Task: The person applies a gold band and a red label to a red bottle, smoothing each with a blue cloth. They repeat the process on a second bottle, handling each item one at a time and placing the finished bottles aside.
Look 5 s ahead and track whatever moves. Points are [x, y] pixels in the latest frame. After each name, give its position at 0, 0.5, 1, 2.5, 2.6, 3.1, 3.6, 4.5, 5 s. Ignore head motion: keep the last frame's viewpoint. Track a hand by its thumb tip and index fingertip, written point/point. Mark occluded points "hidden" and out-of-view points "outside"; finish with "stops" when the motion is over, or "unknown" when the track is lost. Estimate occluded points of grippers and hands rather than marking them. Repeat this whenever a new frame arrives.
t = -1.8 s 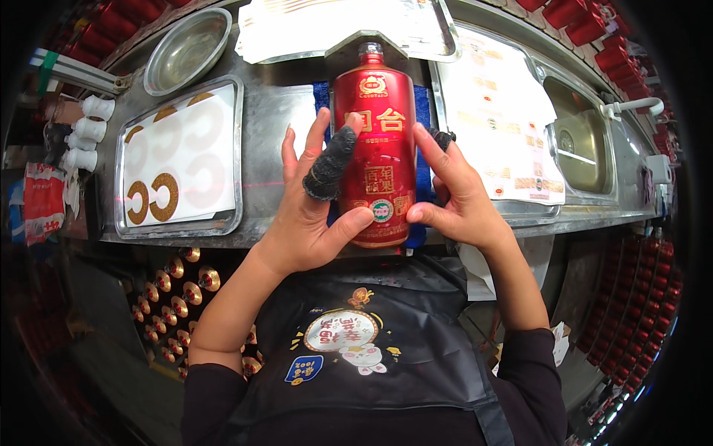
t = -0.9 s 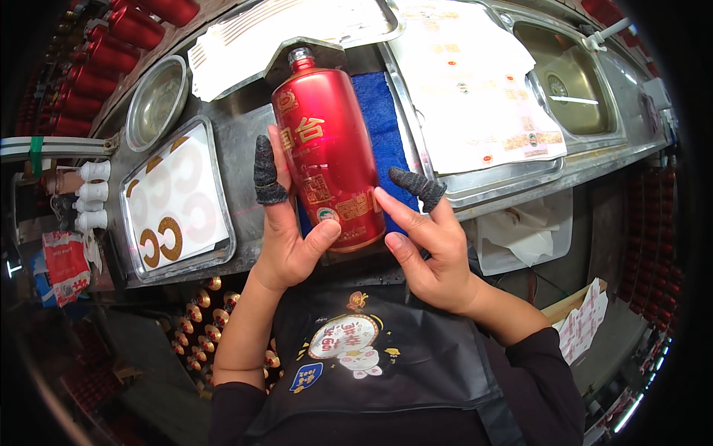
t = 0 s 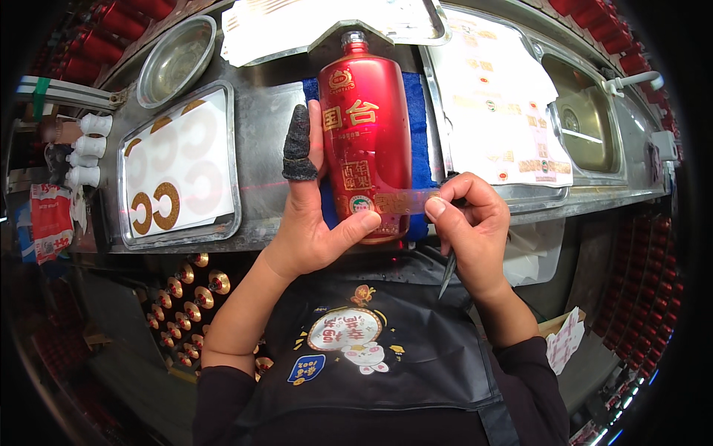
dark blue scraper card: [448, 273] hidden hidden hidden hidden hidden [489, 157] [399, 222] [395, 216]
left hand: [378, 217]/[316, 106] [341, 202]/[309, 125] [369, 229]/[341, 138] [352, 215]/[321, 125] [347, 214]/[314, 125] [361, 230]/[323, 130] [365, 242]/[306, 128] [355, 227]/[324, 132] [350, 222]/[310, 134]
right hand: [429, 200]/[436, 203] [421, 202]/[424, 152] [394, 207]/[389, 136] [410, 191]/[406, 120] [410, 199]/[404, 128] [399, 225]/[396, 135] [494, 137]/[486, 113] [407, 231]/[409, 241] [405, 254]/[400, 255]

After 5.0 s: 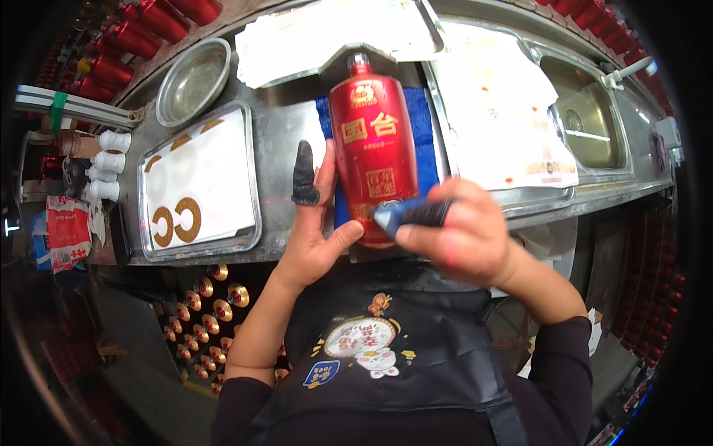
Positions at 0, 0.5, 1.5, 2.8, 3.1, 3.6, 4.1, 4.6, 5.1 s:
dark blue scraper card: [403, 216] [414, 262] [457, 197] [382, 232] [409, 261] [401, 58] [398, 245] [423, 148] [421, 211]
left hand: [363, 227]/[323, 148] [396, 255]/[326, 145] [395, 237]/[336, 148] [321, 185]/[315, 139] [346, 233]/[323, 152] [406, 243]/[332, 150] [393, 246]/[325, 151] [385, 246]/[342, 155] [383, 239]/[356, 161]
right hand: [414, 253]/[409, 251] [414, 246]/[418, 235] [443, 188]/[456, 185] [372, 251]/[361, 251] [418, 270]/[402, 274] [399, 88]/[412, 78] [399, 197]/[398, 196] [413, 220]/[421, 224] [433, 222]/[427, 211]

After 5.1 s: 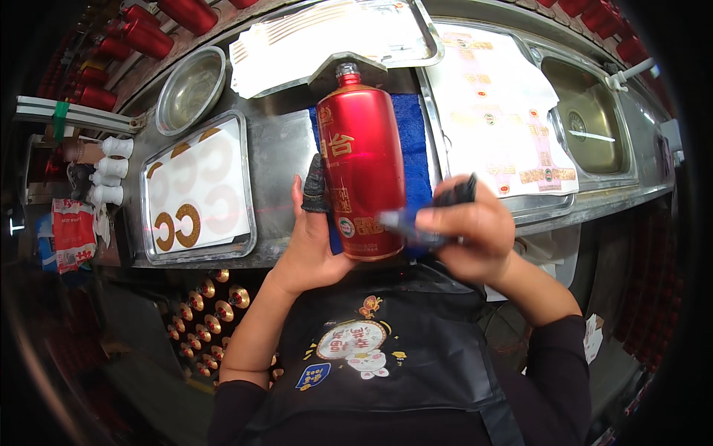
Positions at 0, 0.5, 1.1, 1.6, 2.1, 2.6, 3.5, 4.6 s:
red bottle with gold lettering: [362, 167] [368, 165] [376, 160] [355, 166] [358, 162] [358, 161] [347, 160] [182, 412]
dark blue scraper card: [410, 225] [422, 244] [426, 287] [431, 271] [429, 269] [422, 274] [407, 247] hidden
left hand: [376, 250]/[349, 172] [383, 247]/[334, 161] [354, 216]/[319, 162] [362, 249]/[306, 158] [378, 253]/[319, 161] [341, 222]/[304, 159] [280, 156]/[257, 121] [203, 427]/[182, 422]
right hand: [423, 235]/[415, 226] [427, 235]/[433, 222] [413, 240]/[413, 202] [426, 224]/[412, 207] [419, 223]/[406, 203] [416, 228]/[406, 202] [383, 200]/[392, 172] [300, 233]/[222, 210]

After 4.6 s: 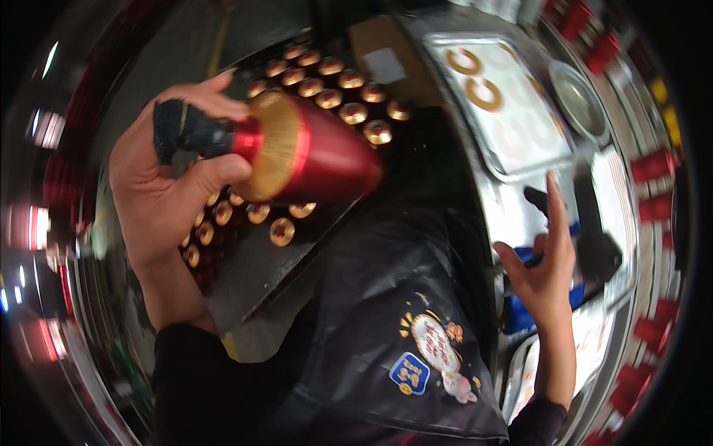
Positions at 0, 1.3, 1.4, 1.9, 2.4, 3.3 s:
plain red bottle: hidden hidden hidden [646, 110] [631, 100] [620, 114]
left hand: [241, 169]/[230, 124] [222, 190]/[219, 199] [253, 136]/[254, 137] unknown
right hand: [504, 252]/[540, 182] [481, 279]/[519, 218] [498, 296]/[543, 241] [534, 355]/[558, 349] [551, 315]/[571, 308] [569, 141]/[583, 134]

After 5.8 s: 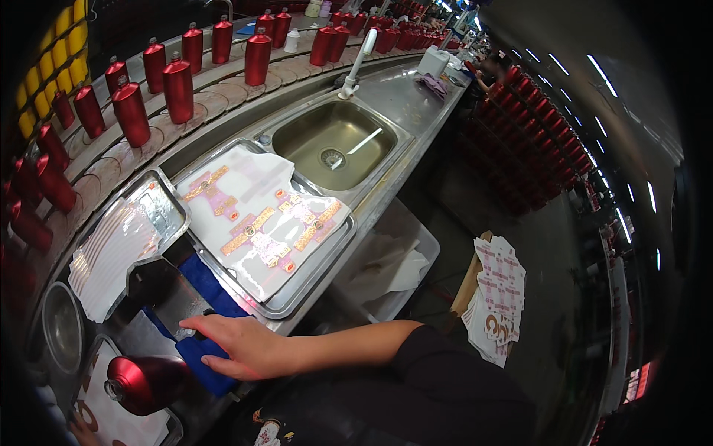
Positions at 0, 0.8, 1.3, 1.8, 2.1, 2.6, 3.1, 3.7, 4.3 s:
gold C-shaped band: hidden outside [214, 435] [148, 380] [152, 383] [151, 386] [153, 382] [152, 382] [145, 388]
dark blue scraper card: hidden outside [272, 416] [183, 374] [184, 374] hidden hidden hidden hidden
right hand: [210, 362]/[185, 321] outside/[202, 444] [215, 410]/[220, 417] [136, 362]/[99, 324] [136, 368]/[103, 308] [149, 374]/[110, 312] [144, 371]/[110, 312] [144, 373]/[108, 316] [148, 377]/[108, 319]

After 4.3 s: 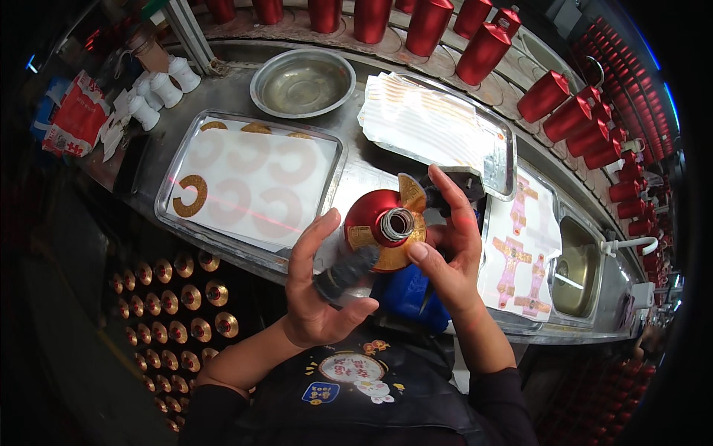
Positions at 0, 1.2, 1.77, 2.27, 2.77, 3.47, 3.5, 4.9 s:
plain red bottle: [378, 226] [378, 226] [373, 249] [377, 253] stops
gold C-shaped band: [398, 251] [386, 236] [383, 262] [383, 267] [392, 270] [390, 265] [390, 265] [398, 259]
dark blue scraper card: hidden hidden hidden hidden hidden [426, 309] [427, 309] [438, 292]
left hand: [374, 303]/[355, 232] [395, 279]/[387, 255] [379, 287]/[373, 199] [378, 296]/[386, 212] [376, 263]/[380, 211] [382, 276]/[377, 216] [383, 276]/[377, 216] [392, 271]/[384, 216]
right hand: [406, 247]/[432, 171] [412, 227]/[418, 163] [403, 242]/[416, 170] [403, 249]/[421, 175] [413, 258]/[425, 205] [400, 260]/[400, 220] [401, 257]/[400, 221] [427, 225]/[413, 219]

